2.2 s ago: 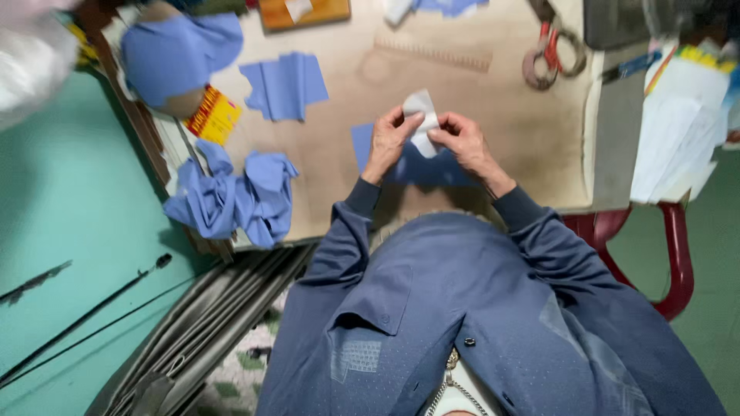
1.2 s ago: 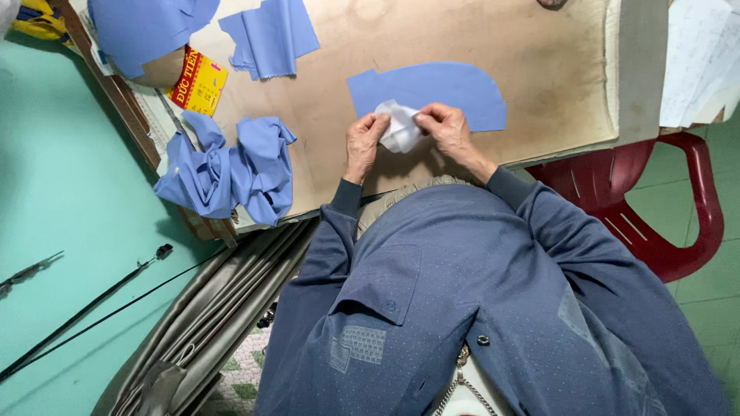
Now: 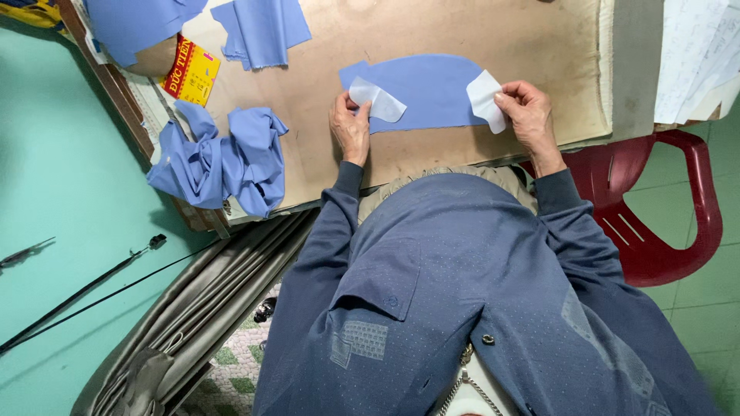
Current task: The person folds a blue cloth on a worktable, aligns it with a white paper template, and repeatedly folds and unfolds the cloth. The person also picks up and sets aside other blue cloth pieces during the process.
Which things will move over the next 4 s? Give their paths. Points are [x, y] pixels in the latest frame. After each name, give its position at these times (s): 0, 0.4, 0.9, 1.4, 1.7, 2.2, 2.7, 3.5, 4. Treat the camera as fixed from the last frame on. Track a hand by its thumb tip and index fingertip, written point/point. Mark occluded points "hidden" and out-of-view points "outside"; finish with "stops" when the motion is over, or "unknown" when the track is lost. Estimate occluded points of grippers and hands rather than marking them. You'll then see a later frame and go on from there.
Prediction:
small white template piece: [487, 101] [454, 136] [466, 116] [454, 94] [455, 94] [456, 92] [460, 92] [451, 92] [451, 92]
left hand: [371, 98]/[354, 86] [438, 121]/[439, 123] [459, 102]/[456, 102] [445, 73]/[434, 79] [447, 74]/[433, 79] [449, 74]/[432, 79] [450, 75]/[433, 79] [366, 86]/[347, 74] [367, 83]/[346, 75]
right hand: [491, 94]/[495, 87] [455, 132]/[456, 124] [475, 111]/[476, 112] [469, 101]/[475, 105] [468, 101]/[478, 106] [466, 101]/[486, 105] [494, 100]/[502, 105] [389, 109]/[399, 97] [391, 115]/[392, 105]

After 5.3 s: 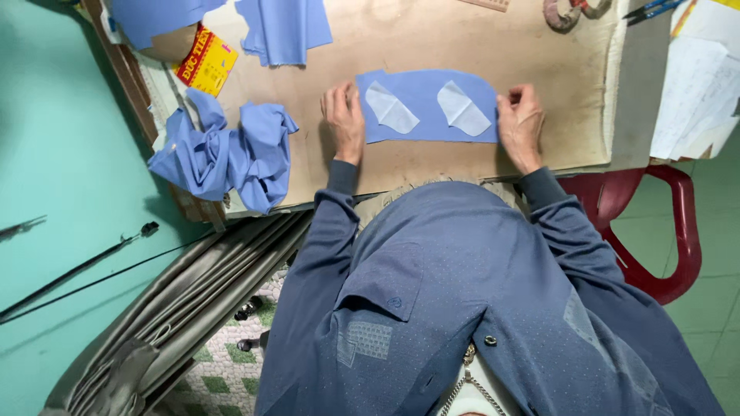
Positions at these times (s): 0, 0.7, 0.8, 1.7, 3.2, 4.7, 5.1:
curved blue cloth panel: [427, 106] [427, 106] [427, 106] [427, 106] [427, 106] [393, 103] [396, 104]
folded white template piece: hidden outside outside outside [412, 146] [370, 87] [369, 94]
left hand: [358, 86]/[351, 76] [340, 40]/[340, 34] outside outside [408, 130]/[401, 116] [383, 123]/[355, 100] [378, 117]/[369, 107]
right hand: [499, 97]/[510, 90] [499, 81]/[511, 77] [508, 75]/[515, 73] [487, 79]/[488, 78] [421, 155]/[423, 154] [391, 120]/[416, 102] [370, 123]/[381, 112]

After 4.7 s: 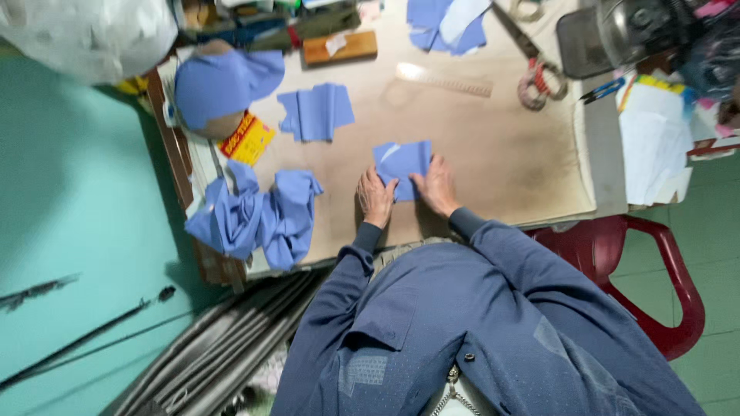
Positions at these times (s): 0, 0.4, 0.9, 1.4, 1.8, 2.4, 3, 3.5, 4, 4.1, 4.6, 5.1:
curved blue cloth panel: [405, 168] [408, 168] [385, 165] [379, 166] [376, 170] [454, 40] [421, 45] [421, 45] [421, 45] [421, 45] [421, 45] hidden
rounded white template piece: [462, 18] [462, 18] [462, 18] [462, 18] [465, 5] outside [458, 27] [454, 27] [454, 27] [454, 27] hidden hidden
curved blue cloth panel: [223, 84] [223, 84] [223, 84] [223, 84] [223, 84] [223, 84] [223, 84] [223, 84] [246, 75] [247, 86] [416, 199] [436, 176]
left hand: [401, 180]/[377, 162] [397, 175]/[388, 168] [388, 161]/[363, 146] [382, 159]/[360, 137] [382, 160]/[357, 140] [470, 8]/outside [405, 14]/outside [215, 68]/[208, 31] [239, 63]/[235, 63] [264, 81]/[261, 79] [405, 194]/[408, 179] [369, 160]/[369, 156]
right hand: [408, 177]/[429, 162] [392, 178]/[401, 170] [416, 159]/[417, 164] [468, 41]/[465, 41] outside/[470, 3] outside [460, 10]/[466, 7] [479, 121]/[477, 115] [479, 163]/[475, 159] [459, 162]/[455, 155] [442, 191]/[435, 191] [504, 151]/[506, 146]

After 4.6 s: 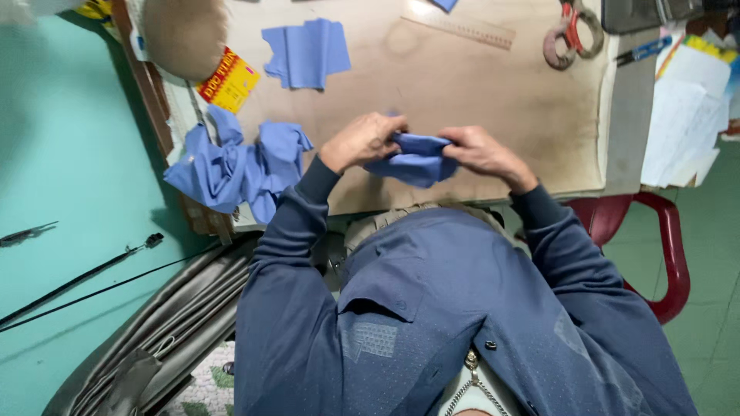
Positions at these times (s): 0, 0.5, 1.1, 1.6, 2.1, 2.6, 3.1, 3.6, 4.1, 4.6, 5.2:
curved blue cloth panel: [414, 158] [441, 132] [447, 124] [446, 205] [447, 153] [448, 151] [461, 150] [446, 143] [444, 142] [451, 117] [448, 94]
curved blue cloth panel: hidden [474, 154] [534, 139] stops
left hand: [401, 154]/[406, 137] [365, 111]/[365, 105] [415, 168]/[419, 160] [436, 211]/[435, 203] [412, 165]/[401, 154] [406, 166]/[416, 142] [436, 163]/[440, 142] [399, 135]/[388, 137] [400, 132]/[384, 140] [395, 119]/[390, 123] [386, 120]/[394, 117]
right hand: [443, 152]/[436, 152] [519, 110]/[522, 103] [455, 137]/[450, 150] [478, 196]/[469, 197] [483, 140]/[485, 137] [496, 128]/[497, 129] [493, 125]/[498, 120] [499, 118]/[503, 119] [497, 117]/[504, 118] [508, 104]/[515, 108] [521, 101]/[515, 93]

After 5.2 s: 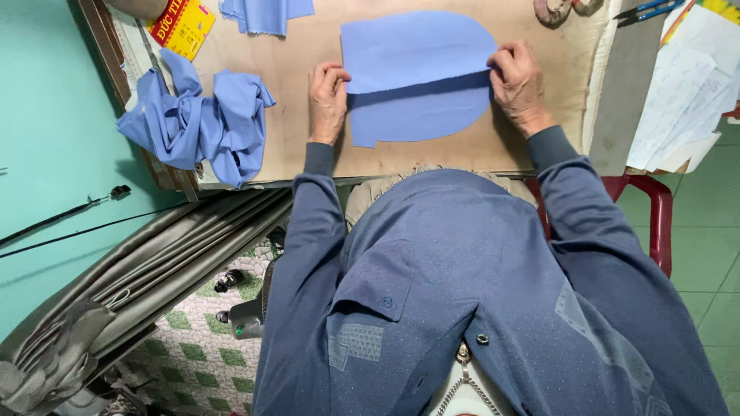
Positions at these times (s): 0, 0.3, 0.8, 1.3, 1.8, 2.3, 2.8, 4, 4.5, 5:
curved blue cloth panel: [416, 116] [423, 107] [419, 110] [420, 132] [426, 133] [419, 122] [417, 120] [424, 51] [416, 50] [425, 86]
left hand: [344, 79]/[352, 75] [368, 99]/[344, 93] [361, 124]/[352, 125] [366, 133]/[356, 134] [380, 123]/[370, 121] [373, 113]/[371, 105] [367, 113]/[365, 107] [369, 94]/[364, 82] [362, 76]/[352, 82] [367, 108]/[352, 96]
right hand: [494, 65]/[488, 55] [479, 82]/[497, 77] [479, 109]/[482, 98] [475, 119]/[478, 113] [477, 107]/[482, 104] [473, 98]/[478, 94] [472, 97]/[476, 92] [510, 63]/[499, 51] [479, 57]/[491, 55] [489, 105]/[500, 93]

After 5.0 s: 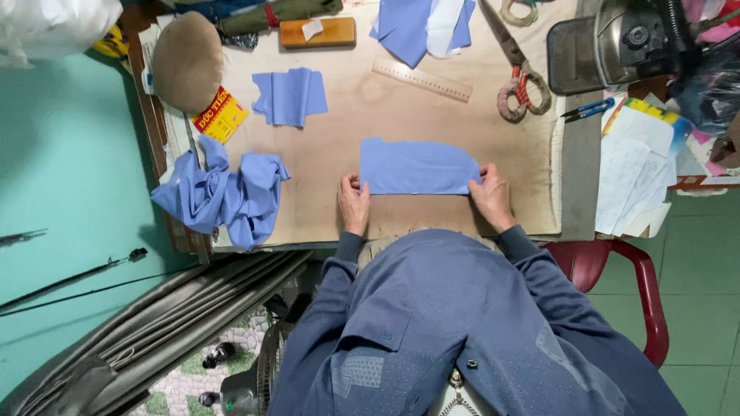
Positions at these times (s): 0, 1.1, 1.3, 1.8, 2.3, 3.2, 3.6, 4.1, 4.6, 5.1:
rounded white template piece: [444, 25] [448, 29] [480, 76] [441, 215] [448, 181] [452, 171] [451, 169] stops
left hand: [369, 184]/[357, 174] [373, 173]/[363, 171] [369, 171]/[363, 168] [450, 207]/[450, 198] [447, 171]/[441, 170] [446, 151]/[434, 157] [443, 151]/[430, 158] [443, 152]/[427, 159] [412, 154]/[407, 153] [375, 181]/[361, 167]
right hand: [471, 183]/[480, 174] [466, 25]/[464, 43] [486, 72]/[495, 85] [450, 222]/[450, 217] [463, 183]/[467, 185] [466, 179]/[471, 184] [464, 178]/[470, 184] [462, 178]/[470, 184] [468, 171]/[475, 176] [504, 164]/[502, 176]

